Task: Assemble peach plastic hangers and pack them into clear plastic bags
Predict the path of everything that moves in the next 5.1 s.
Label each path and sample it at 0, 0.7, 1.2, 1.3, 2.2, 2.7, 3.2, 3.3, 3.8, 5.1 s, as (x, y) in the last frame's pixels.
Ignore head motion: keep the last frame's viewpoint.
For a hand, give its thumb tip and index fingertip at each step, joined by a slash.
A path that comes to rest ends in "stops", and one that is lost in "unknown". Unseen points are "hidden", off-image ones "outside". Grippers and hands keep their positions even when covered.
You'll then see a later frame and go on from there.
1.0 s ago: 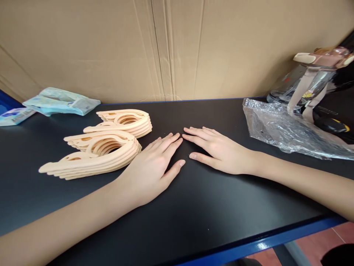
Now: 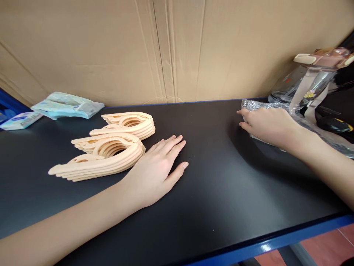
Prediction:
clear plastic bag: (296, 124) (279, 138) (280, 140) (278, 139) (199, 143) (212, 152) (211, 154) (211, 154) (213, 150) (204, 153)
right hand: (241, 122)/(242, 117) (266, 111)/(260, 115) (268, 107)/(263, 107) (256, 109)/(251, 106) (219, 134)/(212, 134) (219, 134)/(215, 135) (220, 131)/(221, 128) (219, 130)/(220, 126) (217, 125)/(217, 115) (213, 171)/(198, 133)

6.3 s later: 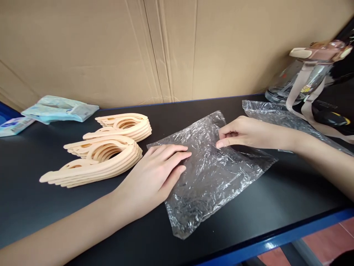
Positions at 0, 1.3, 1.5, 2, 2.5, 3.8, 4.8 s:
clear plastic bag: (209, 170) (215, 192) (215, 190) (215, 175) (216, 176) (214, 168) (214, 166)
peach folding hanger: (123, 123) (123, 123) (123, 123) (123, 123) (123, 123) (123, 123) (125, 112)
left hand: (185, 167)/(192, 157) (200, 194)/(204, 151) (197, 185)/(202, 147) (195, 180)/(194, 142) (193, 181)/(194, 143) (196, 181)/(190, 143) (196, 182)/(191, 145)
right hand: (215, 146)/(232, 149) (206, 191)/(182, 159) (204, 192)/(182, 157) (212, 209)/(182, 152) (210, 204)/(181, 153) (155, 133)/(146, 105) (136, 125)/(115, 100)

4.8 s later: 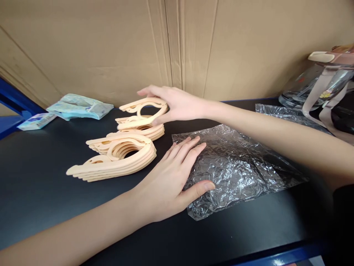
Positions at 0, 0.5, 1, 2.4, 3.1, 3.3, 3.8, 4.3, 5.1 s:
peach folding hanger: (144, 111) (252, 102) (289, 124) (214, 143) (205, 144) (204, 144) stops
left hand: (214, 183)/(206, 146) (210, 172)/(203, 143) (207, 170)/(202, 144) (206, 170)/(205, 146) (207, 172)/(206, 149) stops
right hand: (154, 124)/(136, 99) (255, 113)/(248, 85) (296, 136)/(273, 110) (235, 152)/(222, 118) (229, 144)/(221, 120) (229, 143)/(222, 119) (234, 133)/(225, 119) (226, 123)/(216, 112) (155, 134)/(136, 111)

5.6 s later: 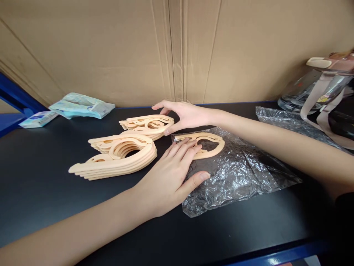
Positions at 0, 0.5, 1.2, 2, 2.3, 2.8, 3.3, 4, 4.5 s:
peach folding hanger: (150, 123) (161, 119) (286, 146) (250, 167) (243, 170) (230, 177) (218, 178) stops
right hand: (166, 135)/(151, 112) (170, 129)/(156, 101) (295, 156)/(284, 127) (268, 176)/(249, 142) (265, 177)/(246, 143) (263, 175)/(261, 174) (269, 173)/(245, 149) (202, 129)/(190, 113) (157, 139)/(140, 115)

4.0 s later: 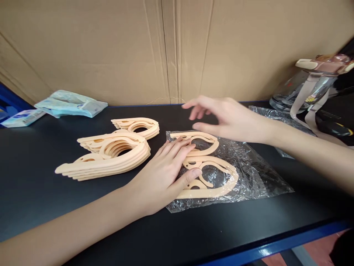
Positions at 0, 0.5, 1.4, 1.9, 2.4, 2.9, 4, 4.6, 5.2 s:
peach folding hanger: (136, 126) (136, 126) (135, 125) (193, 114) (255, 138) (260, 156) (257, 145) (245, 142) (222, 143)
right hand: (195, 127)/(183, 111) (151, 138)/(132, 114) (142, 135)/(130, 112) (198, 125)/(192, 99) (261, 137)/(246, 119) (250, 160)/(243, 135) (251, 155)/(234, 130) (241, 153)/(225, 125) (236, 154)/(222, 120)

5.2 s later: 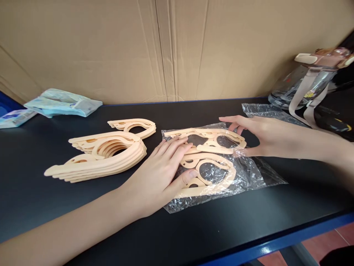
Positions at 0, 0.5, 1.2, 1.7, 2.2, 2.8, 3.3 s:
clear plastic bag: (217, 166) (212, 161) (214, 163) (212, 164) (219, 167) (222, 169) (225, 176)
peach folding hanger: (191, 139) (191, 139) (191, 139) (192, 143) (197, 148) (198, 149) (200, 156)
peach folding hanger: (220, 141) (213, 137) (206, 140) (198, 141) (199, 145) (201, 146) (203, 152)
left hand: (197, 170)/(193, 148) (195, 168)/(191, 146) (194, 164)/(196, 145) (190, 157)/(191, 139) (184, 150)/(191, 137) (180, 152)/(186, 141) (173, 152)/(185, 143)
right hand: (234, 153)/(219, 118) (229, 148)/(215, 116) (226, 152)/(211, 124) (218, 147)/(211, 121) (219, 152)/(206, 120) (222, 156)/(207, 124) (226, 161)/(206, 131)

